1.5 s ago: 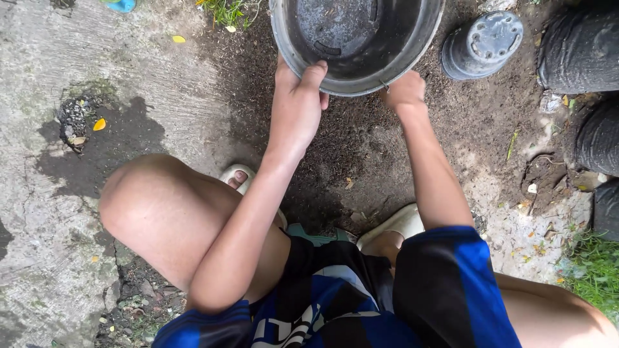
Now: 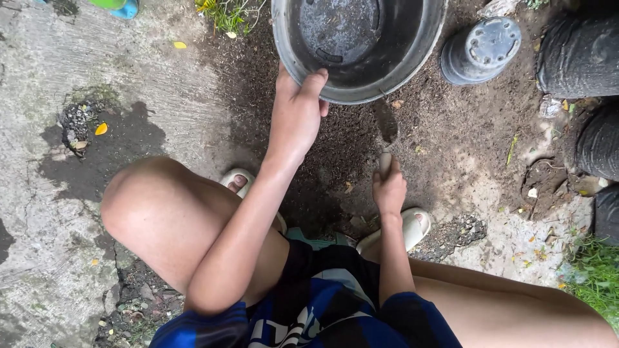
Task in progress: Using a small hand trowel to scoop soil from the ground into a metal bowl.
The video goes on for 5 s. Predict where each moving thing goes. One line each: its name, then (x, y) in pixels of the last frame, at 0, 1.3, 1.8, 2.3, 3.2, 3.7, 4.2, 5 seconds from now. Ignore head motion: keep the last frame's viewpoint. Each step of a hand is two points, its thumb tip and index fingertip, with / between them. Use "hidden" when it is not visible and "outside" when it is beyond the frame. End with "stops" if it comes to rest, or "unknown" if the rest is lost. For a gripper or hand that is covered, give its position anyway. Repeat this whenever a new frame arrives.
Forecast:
gray round bowl: (358, 37) (364, 48) (365, 54) (385, 74) (393, 87) (396, 89) stops
small hand trowel: (386, 138) (392, 147) (378, 153) (411, 165) (397, 165) (392, 165) (391, 165) (400, 162)
left hand: (321, 73)/(325, 62) (327, 86)/(321, 60) (330, 90)/(327, 67) (351, 108)/(353, 94) (358, 117)/(362, 108) stops
right hand: (377, 174)/(393, 157) (374, 181)/(389, 165) (367, 181)/(370, 173) (383, 190)/(403, 179) (368, 190)/(391, 178) (366, 193)/(388, 177) (367, 194)/(388, 179) (371, 186)/(395, 173)

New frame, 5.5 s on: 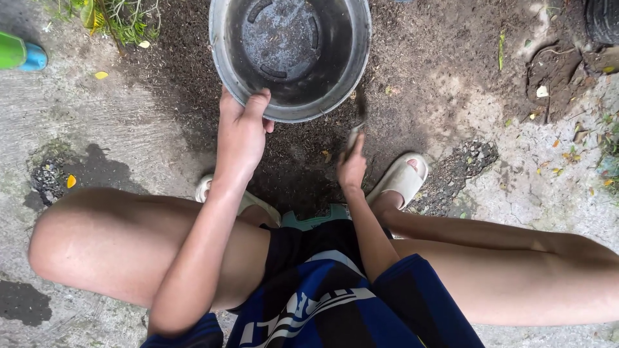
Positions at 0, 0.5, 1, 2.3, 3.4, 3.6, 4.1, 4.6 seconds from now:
small hand trowel: (360, 118) (358, 121) (359, 120) (355, 124) (362, 122) (360, 122) (346, 129) (366, 116)

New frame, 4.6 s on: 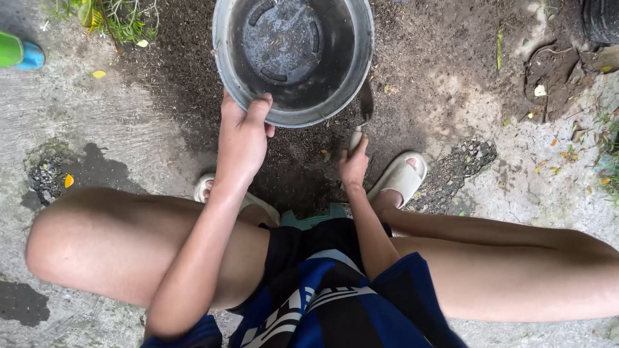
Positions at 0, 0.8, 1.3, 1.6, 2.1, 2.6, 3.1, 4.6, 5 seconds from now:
gray round bowl: (292, 52) (299, 54) (301, 54) (302, 55) (303, 55) (294, 53) (255, 31) outside outside
small hand trowel: (365, 116) (359, 119) (346, 130) (352, 125) (355, 123) (360, 126) (314, 115) hidden (316, 85)
left hand: (261, 99)/(262, 82) (266, 99)/(266, 78) (267, 99)/(267, 78) (267, 100)/(266, 76) (268, 99)/(269, 78) (262, 102)/(262, 80) (226, 79)/(226, 56) (137, 55)/(144, 51) (155, 58)/(151, 44)
right hand: (345, 151)/(361, 135) (340, 154)/(355, 137) (337, 156)/(350, 140) (340, 155)/(354, 138) (342, 153)/(352, 143) (344, 156)/(356, 144) (310, 143)/(311, 128) (296, 69)/(305, 74) (334, 122)/(327, 85)

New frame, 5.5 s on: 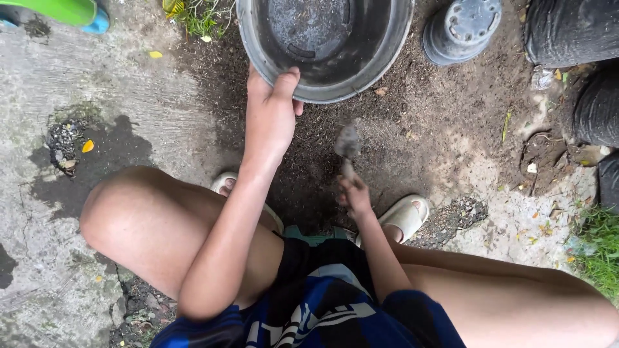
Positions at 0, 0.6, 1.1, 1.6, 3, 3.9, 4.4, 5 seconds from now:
gray round bowl: (324, 37) (316, 26) (329, 27) (309, 39) (293, 17) (313, 51) (316, 68) (320, 78)
small hand trowel: (347, 155) (361, 133) (361, 164) (362, 190) (347, 131) (380, 138) (366, 143) (351, 167)
left hand: (295, 71)/(297, 68) (286, 66)/(291, 61) (294, 79)/(283, 48) (276, 93)/(270, 64) (260, 64)/(248, 38) (275, 67)/(270, 44) (279, 74)/(285, 61) (276, 73)/(284, 68)
right hand: (339, 179)/(340, 172) (356, 160)/(355, 150) (341, 101)/(349, 95) (356, 216)/(357, 215) (346, 158)/(344, 145) (378, 155)/(385, 151) (379, 166)/(386, 163) (362, 180)/(361, 174)

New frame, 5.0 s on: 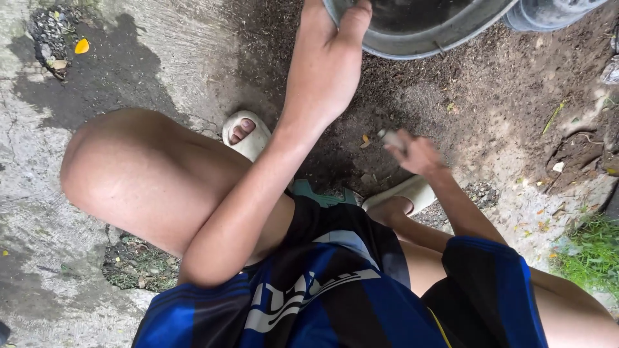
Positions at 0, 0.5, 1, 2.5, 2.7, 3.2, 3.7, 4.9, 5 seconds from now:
gray round bowl: (421, 21) (420, 11) (419, 14) (352, 67) (333, 57) (331, 53) (361, 42) outside outside
small hand trowel: (381, 131) (357, 140) (339, 146) (340, 135) (315, 146) (332, 120) (341, 128) (391, 106) (400, 105)
left hand: (362, 0)/outside (362, 5)/outside (360, 4)/outside (294, 84)/(307, 57) (274, 78)/(277, 42) (270, 80)/(266, 39) (301, 70)/(299, 28) (347, 30)/(353, 1) (352, 27)/(360, 2)
right hand: (390, 148)/(390, 142) (372, 153)/(373, 146) (348, 166)/(354, 160) (348, 156)/(355, 151) (333, 167)/(336, 162) (343, 148)/(346, 149) (350, 155)/(357, 146) (392, 112)/(380, 125) (404, 115)/(392, 128)

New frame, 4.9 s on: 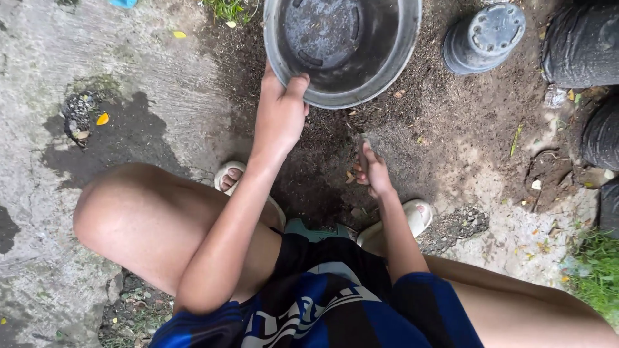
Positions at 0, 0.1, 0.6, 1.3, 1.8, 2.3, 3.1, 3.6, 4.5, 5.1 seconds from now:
gray round bowl: (341, 41) (344, 37) (344, 34) (339, 33) (331, 21) (329, 20) (316, 23) (317, 17) (325, 20) outside
small hand trowel: (364, 140) (369, 137) (380, 126) (395, 110) (360, 116) (390, 123) (418, 128) (371, 128) (390, 99) (361, 109)
left hand: (303, 76)/(306, 59) (306, 74)/(310, 59) (303, 69)/(312, 51) (298, 83)/(299, 63) (299, 71)/(304, 57) (294, 69)/(301, 58) (287, 74)/(293, 65) (286, 72)/(292, 63) (289, 70)/(291, 52) (244, 47)/(257, 45)
right hand: (365, 144)/(357, 157) (374, 145)/(366, 157) (370, 102)/(368, 100) (378, 139)/(396, 134) (353, 139)/(355, 134) (380, 147)/(381, 143) (393, 149)/(408, 146) (364, 148)/(368, 137) (370, 136)/(390, 113) (356, 146)/(367, 131)

